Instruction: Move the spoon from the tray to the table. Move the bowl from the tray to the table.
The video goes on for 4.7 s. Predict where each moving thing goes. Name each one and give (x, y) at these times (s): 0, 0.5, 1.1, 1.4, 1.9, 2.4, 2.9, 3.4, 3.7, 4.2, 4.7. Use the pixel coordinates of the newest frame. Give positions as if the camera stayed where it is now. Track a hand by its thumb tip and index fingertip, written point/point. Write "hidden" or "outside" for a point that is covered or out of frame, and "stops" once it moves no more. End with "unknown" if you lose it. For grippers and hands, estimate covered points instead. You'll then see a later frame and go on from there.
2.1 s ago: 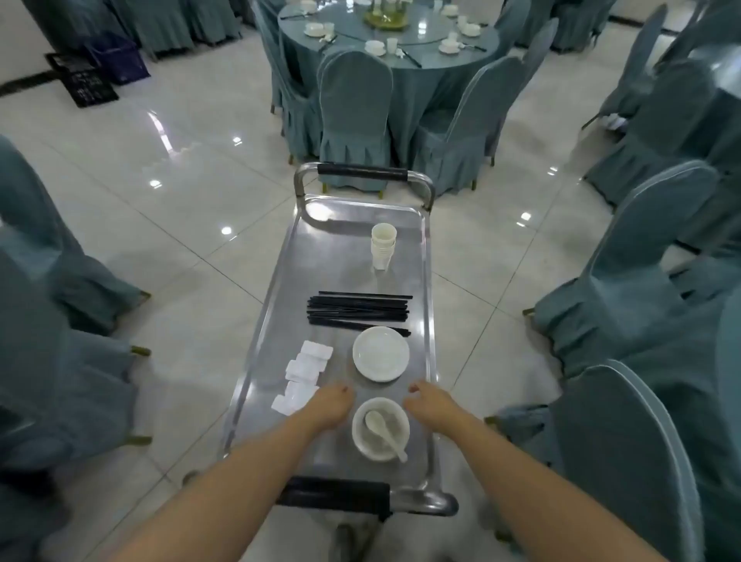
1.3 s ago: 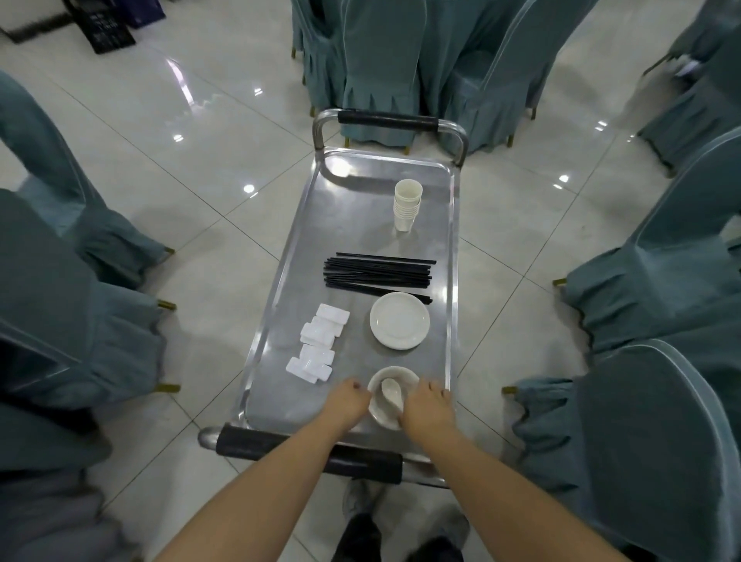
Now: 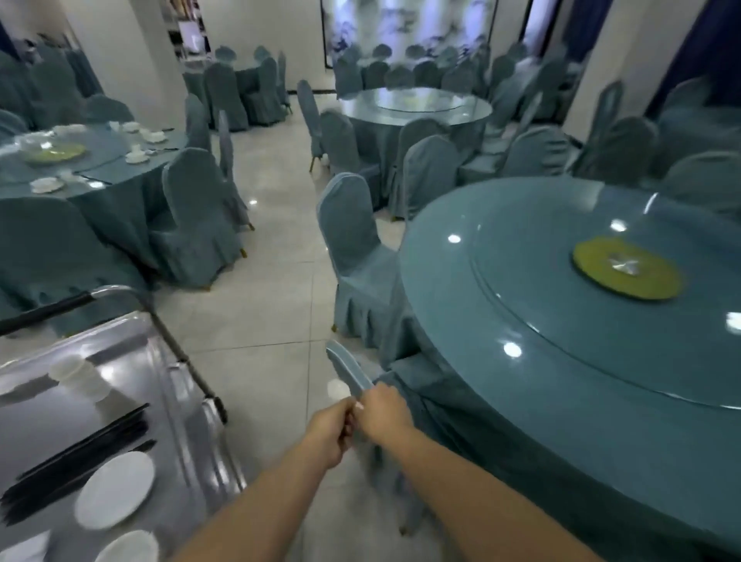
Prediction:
stack of white soup spoons: (342, 394) (502, 365) (579, 327) (603, 328) (617, 324) (612, 330) stops
left hand: (357, 405)/(355, 412) (504, 376)/(506, 381) (565, 336)/(565, 338) (559, 326)/(564, 326) (574, 323)/(576, 330) (578, 334)/(587, 337) (578, 331)/(586, 333) (523, 335)/(522, 342) (432, 341)/(437, 350) (209, 418)/(218, 420) outside
right hand: (358, 404)/(368, 410) (507, 375)/(508, 398) (577, 344)/(592, 349) (604, 342)/(615, 348) (625, 334)/(623, 343) (622, 338)/(622, 348) (618, 340)/(627, 347) (567, 333)/(564, 348) (481, 344)/(478, 359) (250, 371)/(259, 382) (160, 512)/(160, 515)

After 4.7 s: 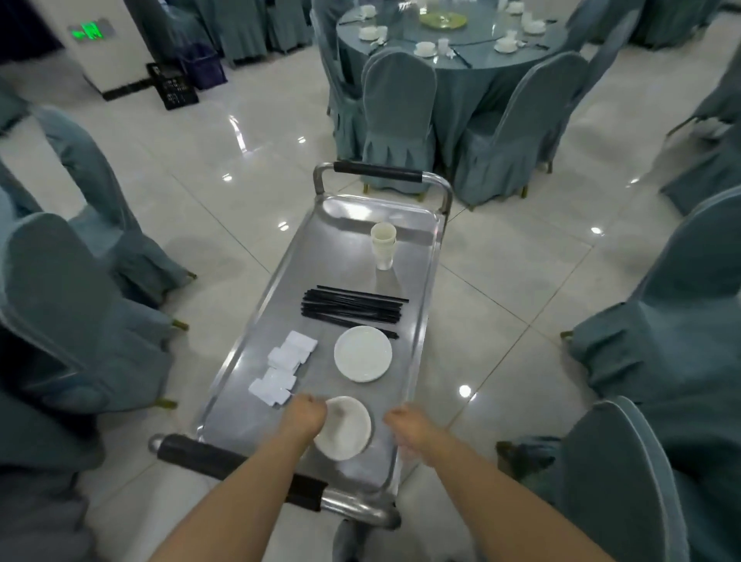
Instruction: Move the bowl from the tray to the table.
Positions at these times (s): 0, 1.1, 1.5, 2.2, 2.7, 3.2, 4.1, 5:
white bowl: (342, 428) (590, 428) outside outside outside outside outside outside
left hand: (319, 405)/(316, 405) (569, 397)/(573, 406) outside outside outside outside outside outside
right hand: (387, 423)/(388, 427) (638, 442)/(618, 443) outside outside outside outside outside outside

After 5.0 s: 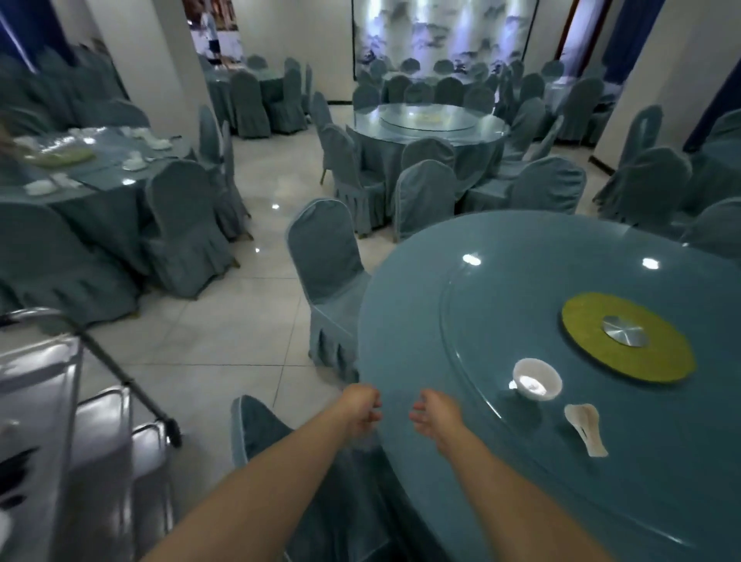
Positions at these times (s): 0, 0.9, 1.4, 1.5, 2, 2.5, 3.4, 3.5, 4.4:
small white plate: outside outside outside outside outside outside (311, 402) (347, 405) (517, 416)
left hand: (378, 398)/(384, 400) outside outside outside outside outside (279, 398)/(281, 394) (317, 397)/(316, 396) (485, 403)/(488, 401)
right hand: (422, 395)/(418, 400) (14, 483)/(3, 485) outside outside outside outside (347, 408)/(340, 411) (384, 423)/(379, 423) (548, 437)/(552, 438)

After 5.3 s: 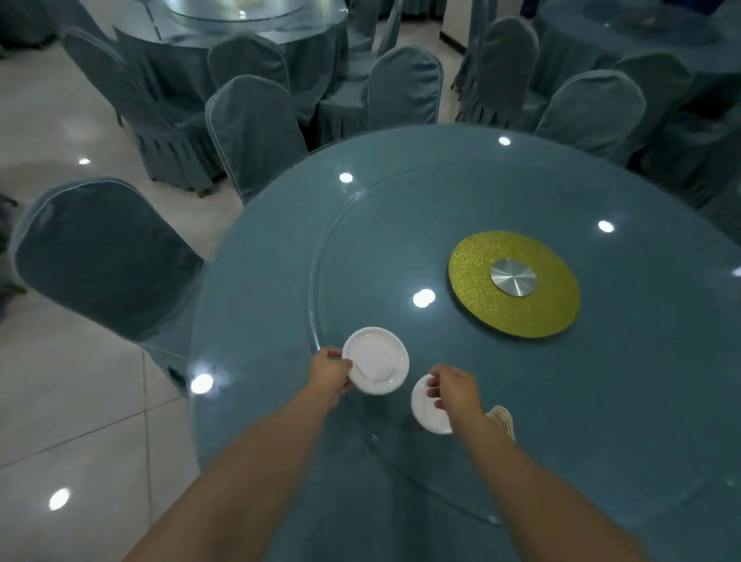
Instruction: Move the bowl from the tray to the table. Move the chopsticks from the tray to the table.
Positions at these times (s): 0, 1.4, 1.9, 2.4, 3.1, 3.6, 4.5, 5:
left hand: (350, 368)/(346, 355) (329, 517)/(333, 523) outside outside outside outside outside outside
right hand: (436, 374)/(430, 381) (439, 537)/(437, 540) outside outside outside outside outside outside

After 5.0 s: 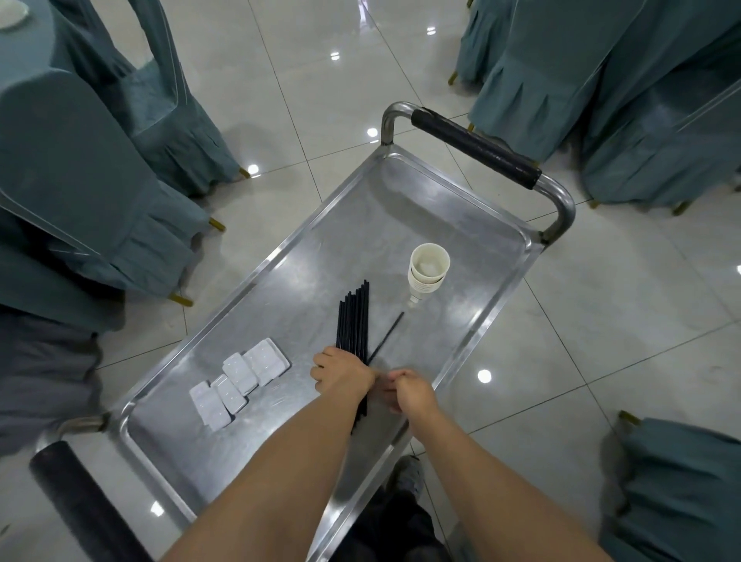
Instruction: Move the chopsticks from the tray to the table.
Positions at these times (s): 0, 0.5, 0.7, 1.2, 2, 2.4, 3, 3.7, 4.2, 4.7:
bundle of black chopsticks: (353, 346) (351, 345) (351, 342) (355, 351) (397, 369) (597, 477) outside outside outside outside
left hand: (374, 372)/(328, 357) (352, 370)/(329, 363) (346, 366)/(328, 355) (341, 372)/(326, 358) (372, 391)/(379, 370) (544, 502)/(553, 480) outside outside outside outside
right hand: (396, 386)/(382, 378) (398, 374)/(390, 374) (396, 373)/(387, 372) (395, 374)/(387, 375) (415, 385)/(408, 395) (592, 449)/(584, 460) outside outside outside outside

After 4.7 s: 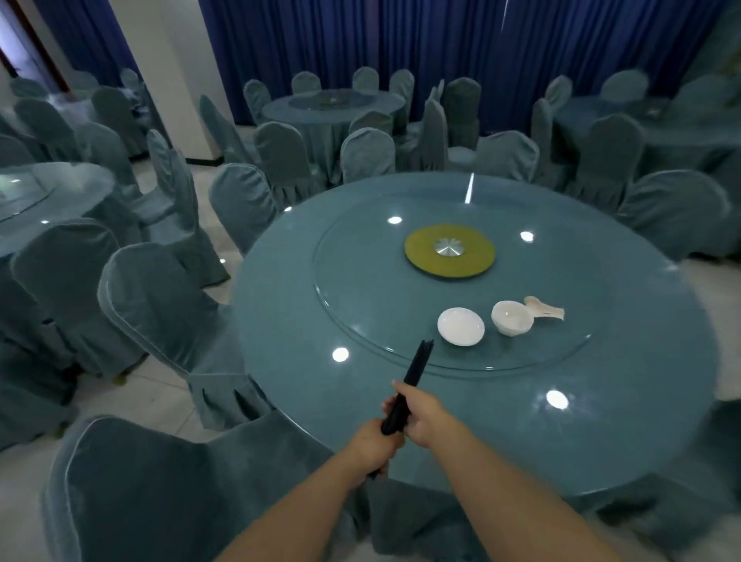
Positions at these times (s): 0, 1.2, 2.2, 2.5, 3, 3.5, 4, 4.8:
bundle of black chopsticks: (401, 408) (380, 308) (494, 278) (539, 271) (550, 290) (552, 290) (558, 275) (547, 290)
left hand: (396, 442)/(396, 444) (379, 311)/(373, 315) (491, 289)/(491, 293) (522, 273)/(514, 280) (503, 283)/(506, 287) (502, 283)/(505, 285) (506, 270)/(511, 274) (542, 367)/(550, 377)
right hand: (389, 386)/(392, 395) (425, 309)/(424, 315) (486, 276)/(484, 284) (537, 276)/(538, 277) (561, 296)/(559, 292) (558, 299)/(565, 289) (568, 282)/(572, 284) (584, 392)/(580, 402)

